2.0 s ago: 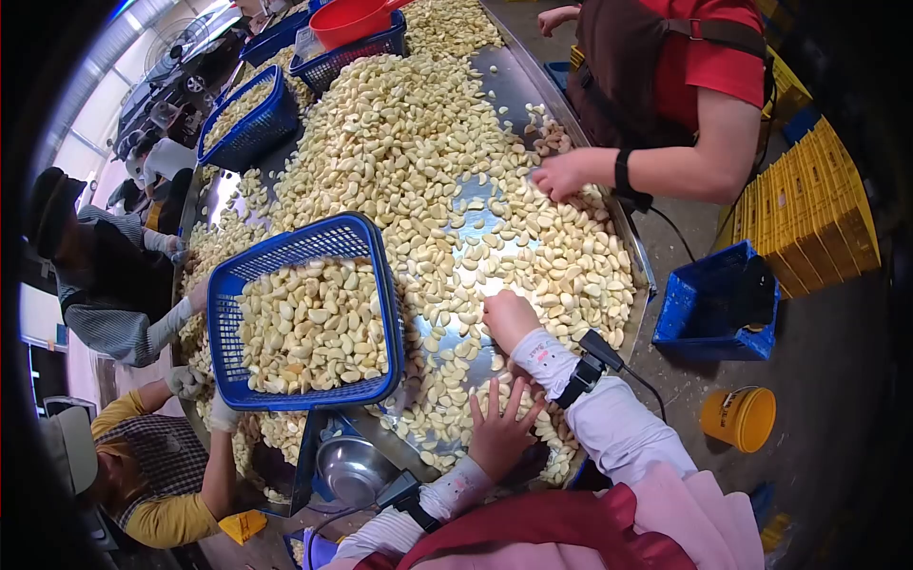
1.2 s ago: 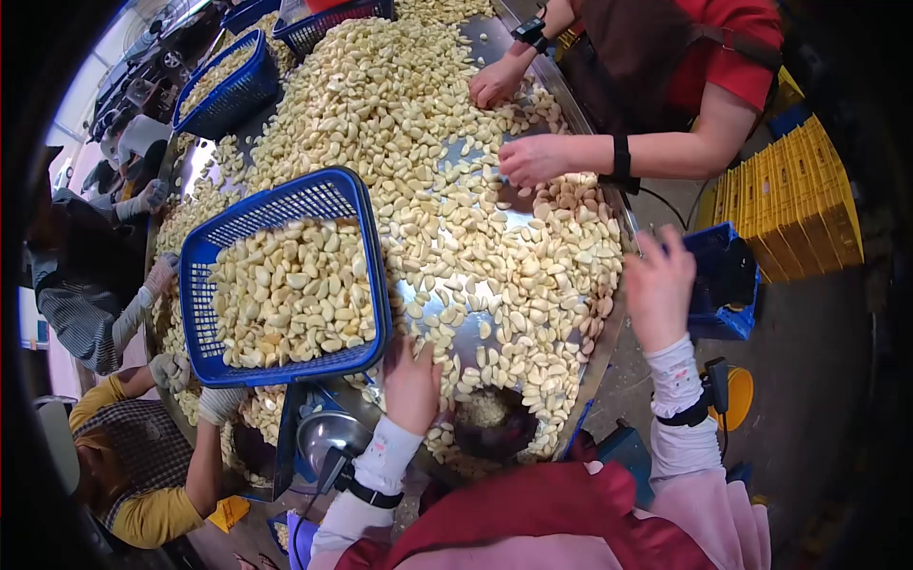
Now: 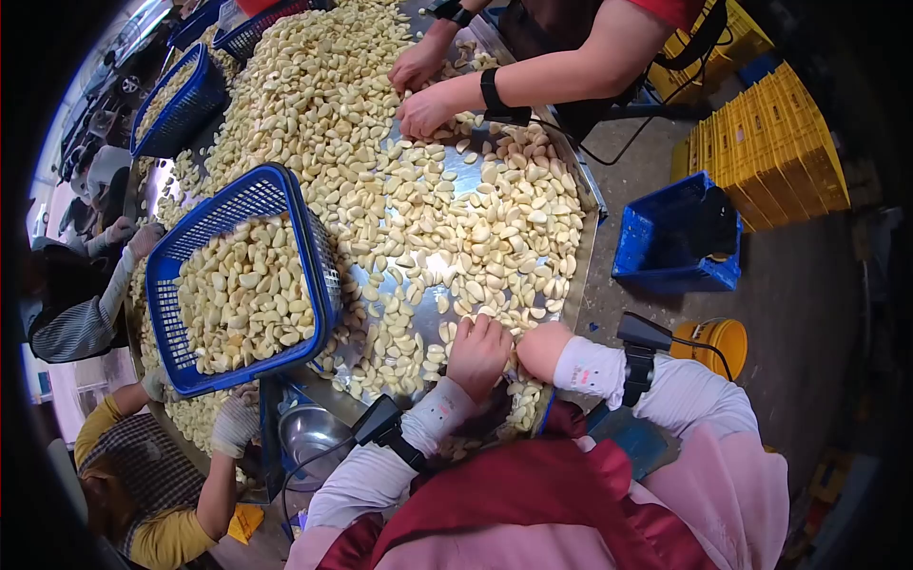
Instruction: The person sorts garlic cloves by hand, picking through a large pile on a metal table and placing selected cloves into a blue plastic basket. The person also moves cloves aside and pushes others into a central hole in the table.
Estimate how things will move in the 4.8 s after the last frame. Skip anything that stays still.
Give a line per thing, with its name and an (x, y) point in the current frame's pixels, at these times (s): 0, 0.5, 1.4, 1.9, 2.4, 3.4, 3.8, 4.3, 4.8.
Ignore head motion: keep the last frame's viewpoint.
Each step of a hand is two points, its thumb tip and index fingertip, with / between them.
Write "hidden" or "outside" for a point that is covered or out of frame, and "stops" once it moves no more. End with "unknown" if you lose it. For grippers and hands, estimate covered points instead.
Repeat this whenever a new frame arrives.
left hand: (497, 346)/(498, 338) (520, 331)/(505, 314) (481, 319)/(484, 295) (507, 308)/(519, 295) (441, 297)/(435, 276) (432, 328)/(432, 321) (426, 343)/(429, 329) (413, 358)/(410, 336) (429, 362)/(402, 323)
right hand: (531, 362)/(533, 359) (501, 304)/(498, 323) (486, 306)/(502, 319) (519, 287)/(510, 313) (674, 260)/(685, 254) (459, 318)/(451, 318) (430, 355)/(428, 341) (192, 325)/(181, 300) (479, 289)/(474, 229)

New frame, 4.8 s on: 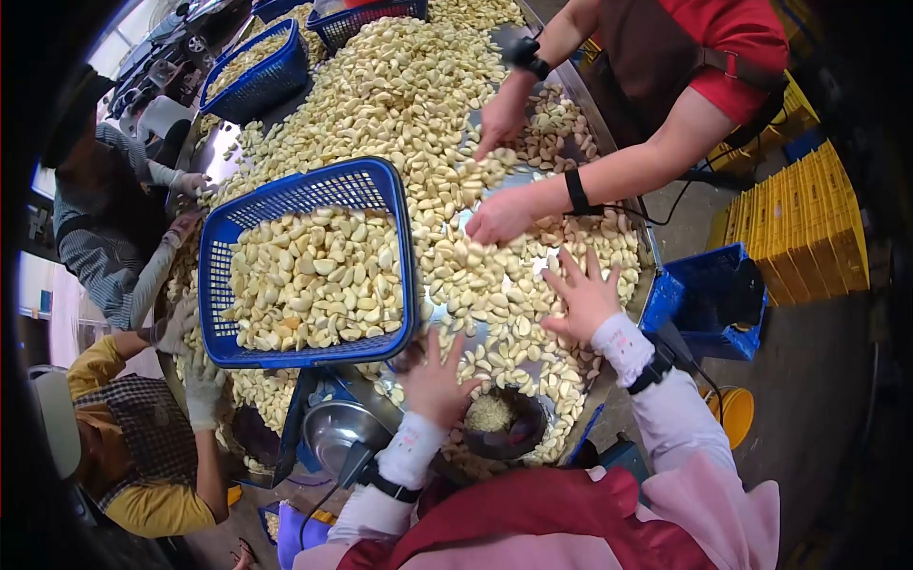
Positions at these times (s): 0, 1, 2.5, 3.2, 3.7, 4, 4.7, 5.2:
left hand: (482, 382)/(462, 341) (496, 439)/(502, 419) (481, 335)/(456, 296) (490, 321)/(489, 311) (492, 308)/(492, 288) (547, 363)/(547, 351) (557, 362)/(558, 349) (496, 348)/(492, 345)
right hand: (542, 322)/(546, 266) (520, 385)/(517, 383) (453, 296)/(435, 255) (534, 301)/(535, 297) (515, 300)/(524, 306) (568, 330)/(564, 355) (589, 342)/(568, 330) (548, 360)/(558, 357)

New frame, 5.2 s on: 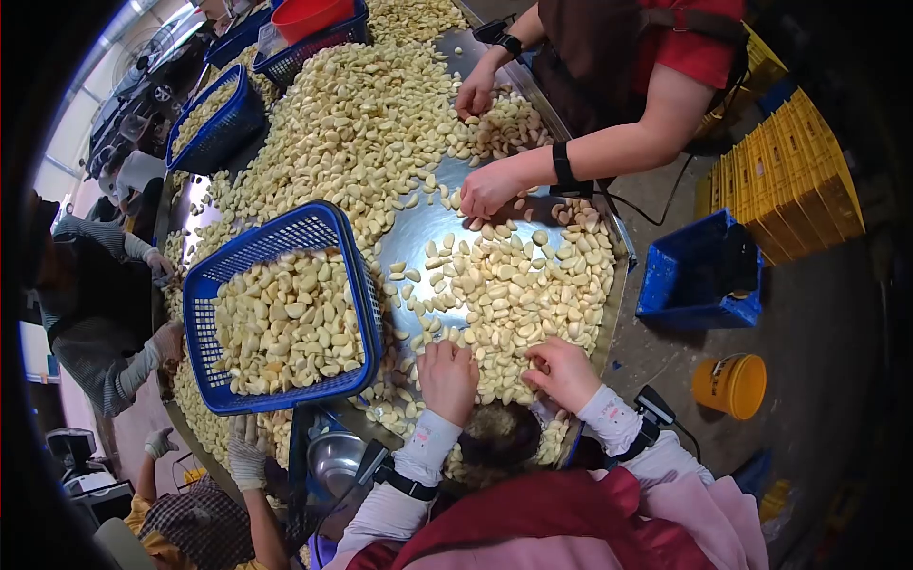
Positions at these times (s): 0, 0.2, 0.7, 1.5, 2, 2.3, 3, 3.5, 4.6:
left hand: (473, 363)/(468, 361) (529, 353)/(524, 348) (469, 425)/(464, 382) (547, 344)/(540, 313) (585, 372)/(579, 360) (580, 358)/(580, 336) (508, 404)/(506, 382) (471, 437)/(461, 395) (444, 372)/(443, 367)
right hand: (527, 369)/(537, 364) (530, 343)/(527, 344) (597, 275)/(598, 264) (569, 295)/(578, 302) (583, 342)/(589, 364) (632, 322)/(632, 336) (581, 279)/(584, 276) (553, 343)/(554, 338) (477, 369)/(470, 359)

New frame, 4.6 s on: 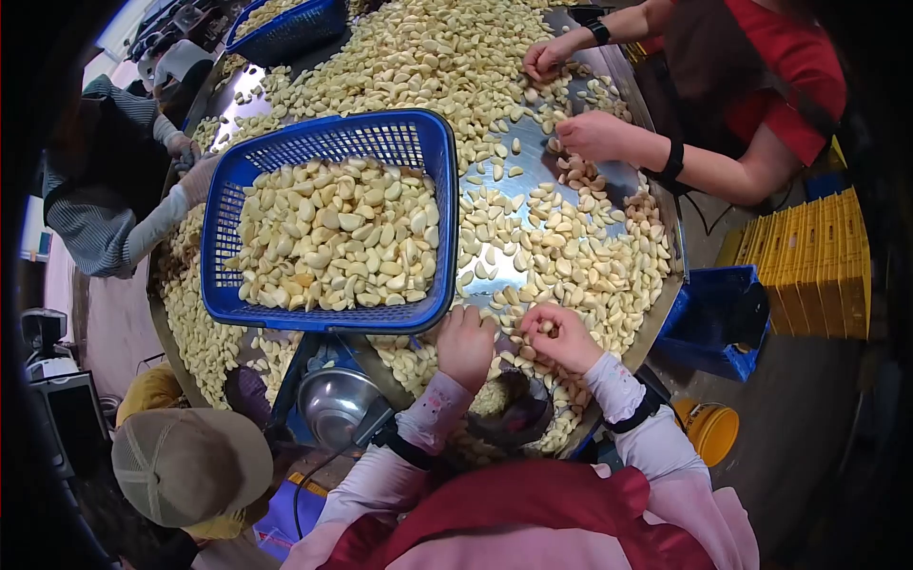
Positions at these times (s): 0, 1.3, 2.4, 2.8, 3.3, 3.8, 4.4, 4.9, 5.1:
left hand: (486, 334)/(486, 328) (447, 352)/(425, 308) (481, 445)/(488, 435) (451, 395)/(447, 382) (426, 346)/(406, 310) (484, 376)/(472, 324) (491, 357)/(477, 303) (487, 375)/(485, 328) (489, 376)/(489, 329)
right hand: (526, 339)/(522, 327) (573, 305)/(568, 286) (521, 430)/(504, 407) (502, 341)/(501, 332) (459, 227)/(461, 183) (396, 119)/(386, 88) (446, 129)/(438, 96) (532, 236)/(527, 201) (468, 263)/(473, 257)

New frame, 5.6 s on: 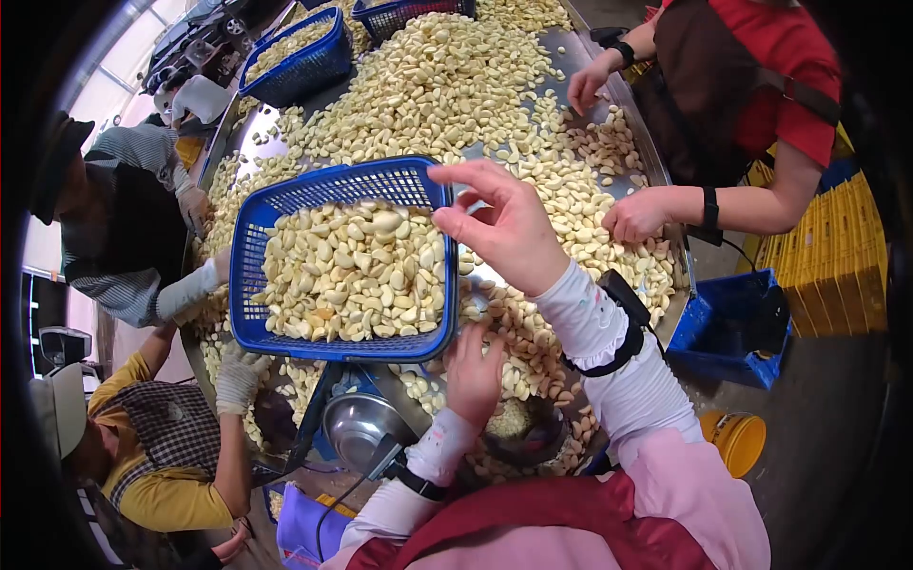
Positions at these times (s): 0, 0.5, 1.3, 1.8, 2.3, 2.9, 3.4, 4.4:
left hand: (502, 363)/(506, 331) (534, 352)/(536, 324) (471, 351)/(467, 338) (516, 359)/(510, 342) (515, 364)/(514, 357) (413, 314)/(398, 299) (482, 361)/(476, 355) (546, 388)/(545, 375)
right hand: (440, 211)/(436, 187) (555, 297)/(548, 294) (483, 307)/(487, 304) (511, 341)/(514, 336) (370, 264)/(352, 248) (475, 347)/(476, 342) (481, 342)/(479, 340) (551, 387)/(554, 388)

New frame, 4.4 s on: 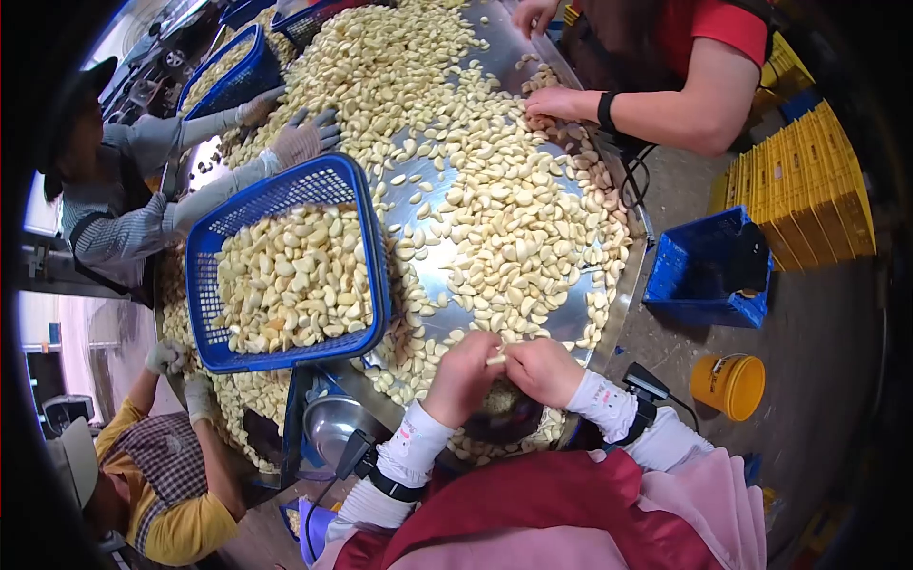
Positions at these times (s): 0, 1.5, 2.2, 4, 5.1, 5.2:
left hand: (502, 362)/(497, 349) (528, 249)/(527, 238) (492, 279)/(488, 259) (484, 287)/(467, 259) (444, 380)/(424, 337) (435, 388)/(407, 341)
right hand: (507, 360)/(512, 361) (546, 229)/(548, 232) (543, 303)/(543, 307) (303, 228)/(302, 210) (504, 330)/(493, 284) (530, 336)/(521, 268)

